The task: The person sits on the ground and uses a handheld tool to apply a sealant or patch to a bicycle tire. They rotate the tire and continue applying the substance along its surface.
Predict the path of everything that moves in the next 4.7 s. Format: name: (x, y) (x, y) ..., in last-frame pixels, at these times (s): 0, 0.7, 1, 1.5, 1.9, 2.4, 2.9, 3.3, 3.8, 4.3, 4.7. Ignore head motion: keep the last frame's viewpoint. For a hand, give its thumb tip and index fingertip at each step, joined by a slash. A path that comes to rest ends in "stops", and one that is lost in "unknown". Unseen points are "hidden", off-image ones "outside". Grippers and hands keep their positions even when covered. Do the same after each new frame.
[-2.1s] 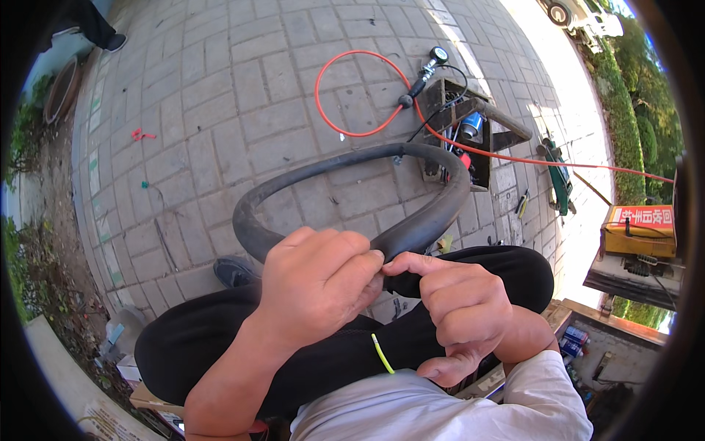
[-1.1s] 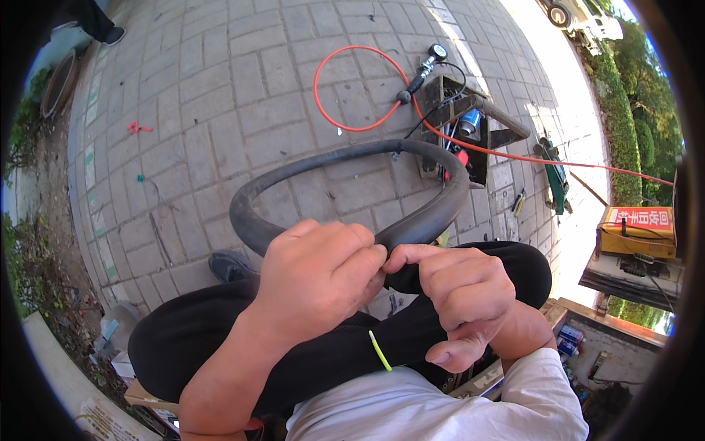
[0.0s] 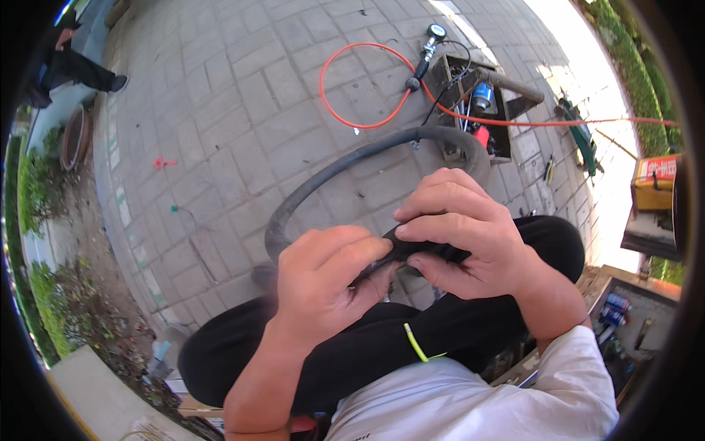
black bicycle inner tube: (399, 245) (470, 193) (473, 191) (479, 191) (476, 195) (473, 200) (471, 205) (475, 211) (475, 211) (477, 212) (482, 213)
left hand: (385, 268)/(382, 249) (358, 260)/(364, 252) (343, 246)/(342, 234) (361, 261)/(360, 232) (361, 260)/(363, 242) (358, 272)/(362, 256) (355, 282)/(364, 273) (355, 288)/(376, 262) (352, 290)/(378, 272) (360, 290)/(389, 270) (369, 290)/(399, 270)
right hand: (410, 258)/(409, 235) (384, 266)/(401, 257) (390, 255)/(401, 246) (393, 253)/(408, 246) (385, 265)/(389, 245) (383, 270)/(392, 260) (379, 283)/(388, 272) (381, 285)/(391, 274) (381, 288)/(390, 277) (385, 288)/(395, 277) (393, 291)/(401, 277)

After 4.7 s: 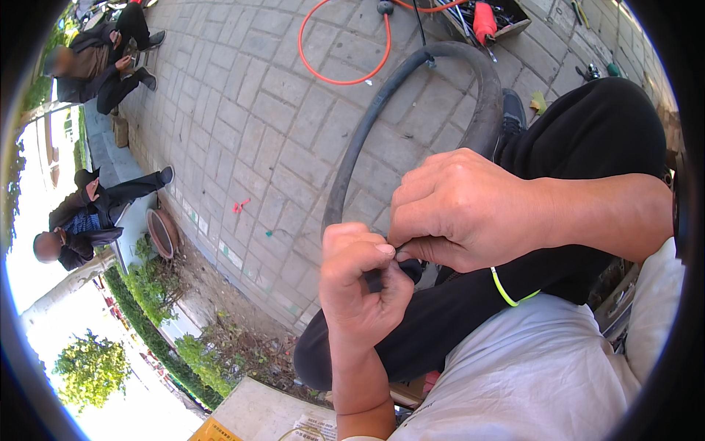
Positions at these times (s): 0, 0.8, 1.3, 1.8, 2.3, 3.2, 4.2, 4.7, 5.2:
black bicycle inner tube: (485, 119) (479, 125) (482, 117) (479, 116) (478, 116) (473, 119) (477, 123) (478, 123) (469, 116)
left hand: (393, 258)/(380, 244) (393, 257)/(374, 253) (391, 250)/(376, 243) (389, 246)/(381, 248) (384, 250)/(372, 232) (389, 248)/(367, 217) (388, 254)/(379, 214) (391, 253)/(380, 215) (385, 252)/(359, 225)
right hand: (411, 254)/(407, 241) (406, 258)/(405, 245) (408, 248)/(407, 237) (404, 249)/(403, 237) (403, 250)/(399, 238) (401, 251)/(397, 238) (407, 255)/(397, 244) (408, 255)/(399, 244) (395, 241)/(389, 230)

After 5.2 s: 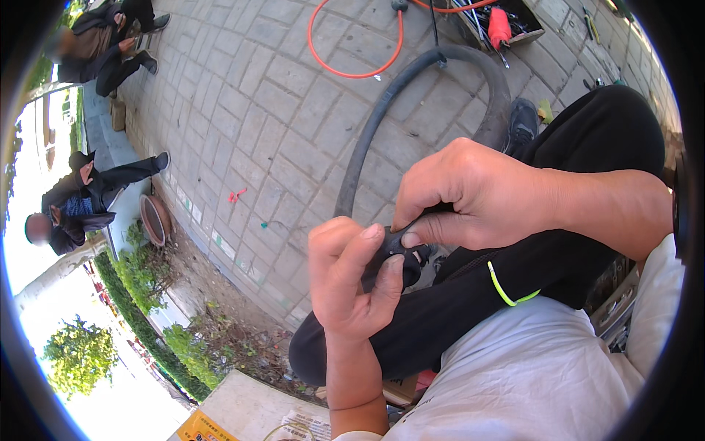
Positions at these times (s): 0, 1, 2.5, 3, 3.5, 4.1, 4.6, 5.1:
black bicycle inner tube: (495, 119) (498, 125) (355, 160) (375, 162) (333, 137) (292, 217) (321, 219) (292, 196)
left hand: (399, 252)/(380, 222) (403, 256)/(395, 230) (233, 227)/(231, 222) (375, 225)/(345, 183) (327, 273)/(338, 224) (326, 291)/(334, 252) (331, 261)/(352, 240) (305, 286)/(337, 242)
right hand: (413, 240)/(406, 229) (419, 252)/(419, 237) (401, 171)/(378, 123) (360, 81)/(374, 84) (489, 68)/(472, 45) (506, 50)/(502, 35) (507, 61)/(505, 50) outside

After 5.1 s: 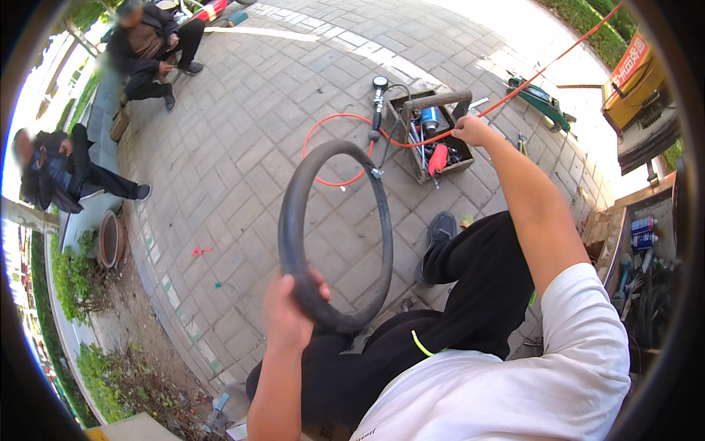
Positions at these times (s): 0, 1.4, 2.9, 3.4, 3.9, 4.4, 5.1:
black bicycle inner tube: (292, 220) (294, 220) (329, 204) (333, 198) (340, 198) (352, 193) (335, 211)
red handheld rotary grinder: (437, 160) (407, 204) (403, 239) (410, 242) (402, 239) (397, 243) (405, 248)
left hand: (283, 275)/(306, 259) (307, 260)/(308, 245) (349, 262)/(310, 218) (352, 268)/(316, 226) (361, 260)/(322, 215) (370, 266)/(332, 220) (357, 271)/(319, 230)
right hand: (452, 134)/(456, 133) (400, 168)/(397, 177) (378, 267)/(375, 233) (377, 268)/(382, 242) (385, 262)/(381, 228) (384, 268)/(376, 231) (378, 272)/(382, 245)

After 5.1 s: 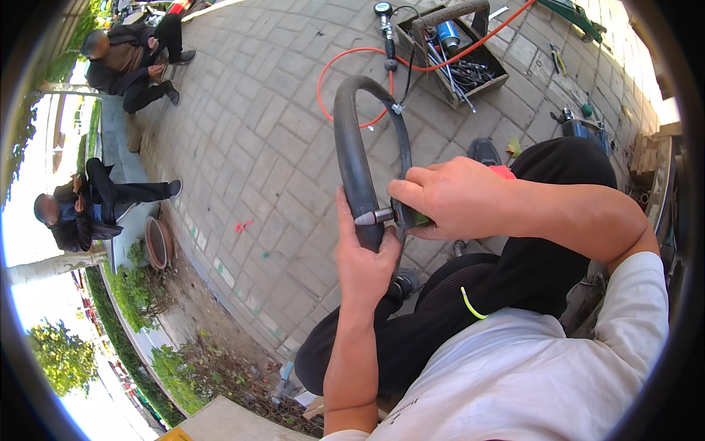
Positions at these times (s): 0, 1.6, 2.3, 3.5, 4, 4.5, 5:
black bicycle inner tube: (352, 165) (351, 158) (350, 160) (345, 163) (341, 163) (336, 163) (352, 166)
red handheld rotary grinder: (441, 201) (435, 200) (435, 196) (443, 198) (443, 199) (447, 188) (458, 192)
left hand: (391, 230)/(340, 190) (385, 229)/(347, 196) (387, 229)/(348, 194) (380, 228)/(341, 199) (377, 227)/(337, 198) (376, 221)/(339, 194) (391, 221)/(372, 206)
right hand: (415, 230)/(414, 197) (409, 225)/(407, 193) (415, 227)/(401, 191) (421, 225)/(415, 194) (421, 226)/(417, 195) (422, 221)/(415, 185) (429, 224)/(434, 198)

